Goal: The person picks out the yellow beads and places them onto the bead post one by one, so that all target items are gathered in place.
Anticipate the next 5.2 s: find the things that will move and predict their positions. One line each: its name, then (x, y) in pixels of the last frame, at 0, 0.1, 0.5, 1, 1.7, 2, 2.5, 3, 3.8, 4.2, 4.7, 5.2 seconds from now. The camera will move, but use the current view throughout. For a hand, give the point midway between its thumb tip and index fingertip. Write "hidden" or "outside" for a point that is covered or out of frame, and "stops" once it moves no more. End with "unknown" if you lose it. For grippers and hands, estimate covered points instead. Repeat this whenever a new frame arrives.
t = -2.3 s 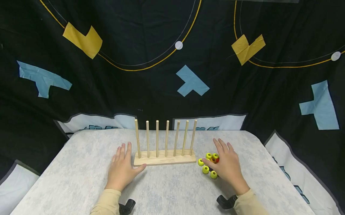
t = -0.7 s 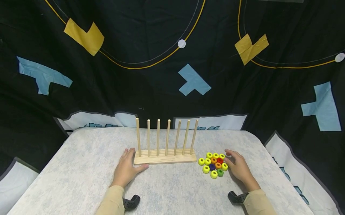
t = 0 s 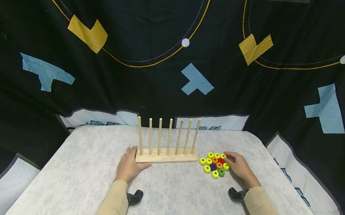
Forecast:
yellow bead: (223, 156) (223, 156) (223, 156) (224, 156) (225, 156) (225, 154) (219, 150) (208, 148) (189, 145) (182, 140) (176, 133) (171, 122)
right hand: (219, 155) (219, 155) (218, 154) (219, 154) (219, 154) (219, 153) (212, 148) (203, 147) (184, 145) (177, 141) (170, 133) (165, 122)

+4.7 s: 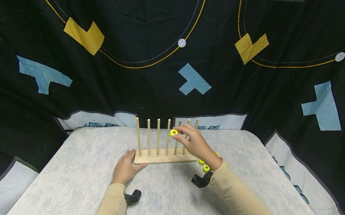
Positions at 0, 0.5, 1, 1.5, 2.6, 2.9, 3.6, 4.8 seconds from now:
yellow bead: (174, 133) (169, 122) (163, 115) (155, 114) (137, 116) (137, 118) (137, 120) (140, 155)
right hand: (168, 133) (163, 122) (158, 114) (151, 112) (134, 115) (134, 117) (135, 119) (141, 118)

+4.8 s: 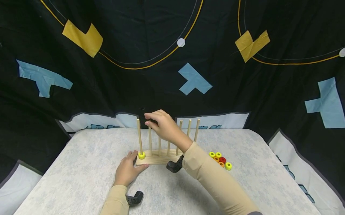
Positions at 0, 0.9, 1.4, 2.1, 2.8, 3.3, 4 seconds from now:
right hand: (141, 120) (154, 136) (163, 148) (180, 162) (211, 160) (225, 160) (222, 163)

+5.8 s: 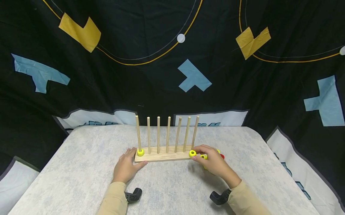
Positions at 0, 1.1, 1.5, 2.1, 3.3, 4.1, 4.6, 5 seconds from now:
yellow bead: (192, 153) (177, 132) (172, 125) (163, 116) (143, 114) (137, 114) (137, 116) (137, 117)
right hand: (187, 153) (173, 134) (168, 126) (159, 117) (140, 115) (134, 114) (134, 116) (134, 117)

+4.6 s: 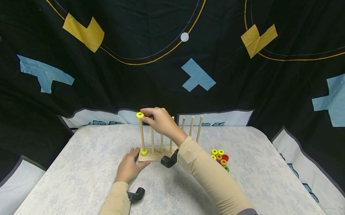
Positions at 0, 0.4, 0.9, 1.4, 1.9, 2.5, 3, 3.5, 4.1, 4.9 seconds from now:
yellow bead: (140, 116) (140, 117) (141, 119) (144, 149) stops
right hand: (137, 116) (138, 117) (138, 119) (139, 119) (141, 118) (147, 126) (157, 139) (167, 152) (180, 160) (207, 158)

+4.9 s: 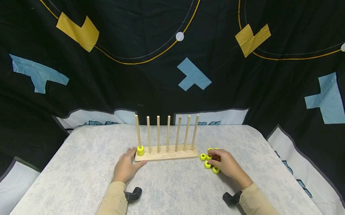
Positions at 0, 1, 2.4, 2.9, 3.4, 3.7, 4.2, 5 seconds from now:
yellow bead: (203, 157) (203, 157) (195, 154) (186, 153) (181, 146) (176, 143) (172, 136) (166, 122)
right hand: (203, 156) (197, 154) (188, 154) (179, 152) (174, 146) (170, 142) (166, 135) (161, 122)

